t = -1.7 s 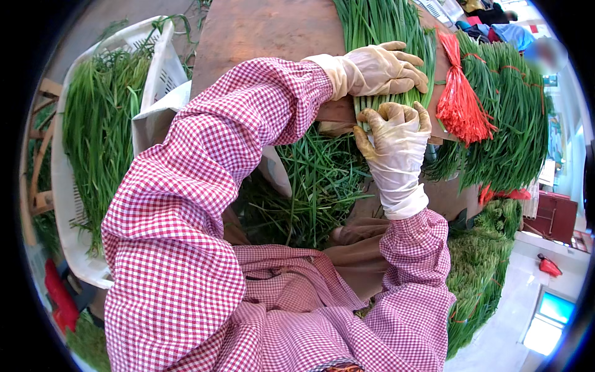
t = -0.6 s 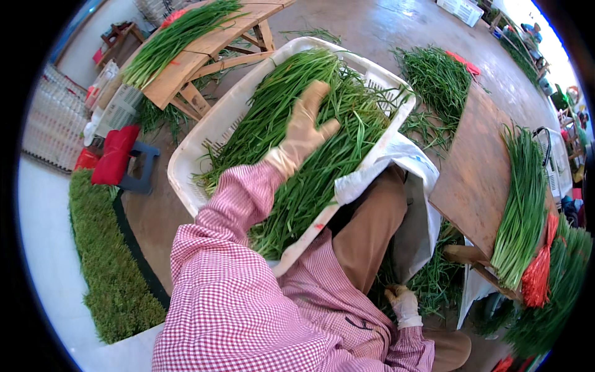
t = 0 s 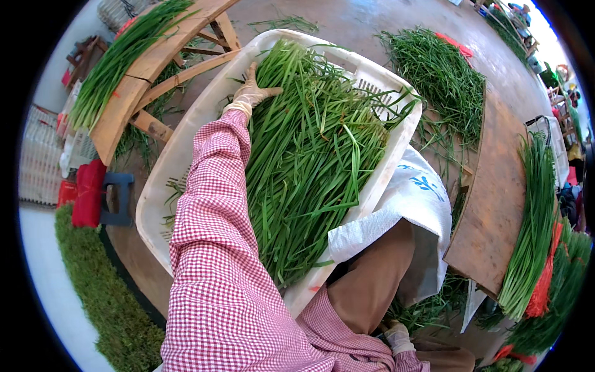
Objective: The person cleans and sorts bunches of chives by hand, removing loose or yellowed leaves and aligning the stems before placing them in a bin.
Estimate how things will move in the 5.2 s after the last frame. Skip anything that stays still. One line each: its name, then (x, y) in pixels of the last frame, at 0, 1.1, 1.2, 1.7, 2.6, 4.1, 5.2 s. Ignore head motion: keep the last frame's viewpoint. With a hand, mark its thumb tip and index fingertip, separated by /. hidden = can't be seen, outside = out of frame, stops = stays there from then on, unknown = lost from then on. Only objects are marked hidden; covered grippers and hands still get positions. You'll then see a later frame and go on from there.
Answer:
bunch of green chives: hidden (288, 112) (288, 111) (282, 121) (276, 122) (243, 190) (447, 246)
left hand: (286, 90)/(256, 61) (280, 143)/(280, 105) (280, 142)/(279, 104) (276, 153)/(282, 121) (291, 142)/(303, 139) (246, 228)/(279, 211) (418, 296)/(424, 283)
right hand: (377, 326)/(384, 322) (386, 318)/(394, 316) (389, 319)/(396, 317) (358, 163)/(359, 145) (319, 109)/(323, 111) (252, 255)/(259, 225) (448, 286)/(428, 263)

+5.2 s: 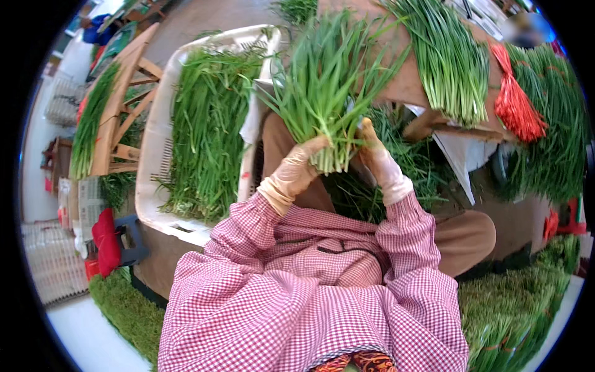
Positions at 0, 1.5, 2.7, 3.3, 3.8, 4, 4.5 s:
bunch of green chives: (327, 91) (340, 125) (342, 113) outside outside outside (289, 57)
left hand: (320, 137)/(333, 131) (309, 151)/(321, 132) (339, 149)/(343, 135) outside outside outside outside
right hand: (365, 126)/(343, 123) (345, 140)/(337, 134) (338, 158)/(344, 143) (386, 3)/outside (366, 3)/outside (344, 15)/outside (339, 100)/(338, 81)

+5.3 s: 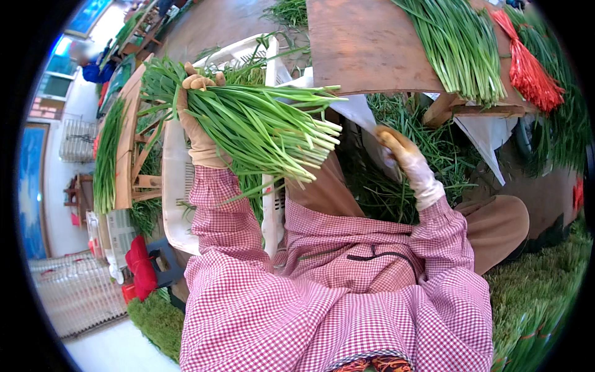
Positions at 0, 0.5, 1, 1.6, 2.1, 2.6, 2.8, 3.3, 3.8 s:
bunch of green chives: (246, 119) (257, 131) (248, 141) (240, 145) (244, 140) (238, 138) (247, 130) (248, 129) (257, 128)
left hand: (182, 87)/(191, 66) (176, 99)/(184, 65) (163, 116)/(170, 71) (159, 122)/(162, 88) (168, 117)/(169, 90) (167, 119)/(172, 96) (181, 108)/(183, 82) (192, 102)/(197, 77) (196, 100)/(203, 78)
right hand: (388, 137)/(381, 131) (373, 147)/(368, 152) (361, 123)/(352, 116) (391, 151)/(393, 144) (355, 141)/(344, 138) (400, 148)/(407, 131) (343, 151)/(339, 128) (390, 99)/(375, 99) (343, 135)/(334, 127)

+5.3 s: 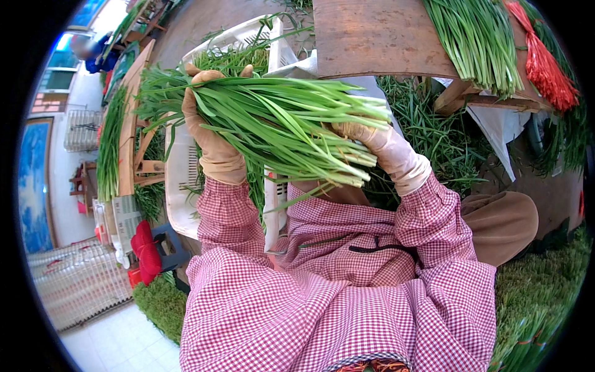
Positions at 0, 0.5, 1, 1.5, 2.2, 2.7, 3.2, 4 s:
bunch of green chives: (265, 116) (251, 111) (256, 108) (239, 103) (237, 102) (217, 114) (232, 115) (228, 80)
left hand: (190, 90)/(191, 68) (174, 103)/(179, 89) (185, 90)/(185, 71) (175, 96)/(176, 90) (171, 89)/(169, 79) (154, 109)/(154, 103) (152, 103)/(158, 98) (156, 59)/(164, 56)
right hand: (344, 125)/(330, 111) (370, 122)/(355, 117) (361, 109)/(334, 104) (405, 110)/(394, 119) (334, 133)/(318, 150) (436, 122)/(417, 122) (350, 111)/(314, 107) (376, 104)/(330, 93)

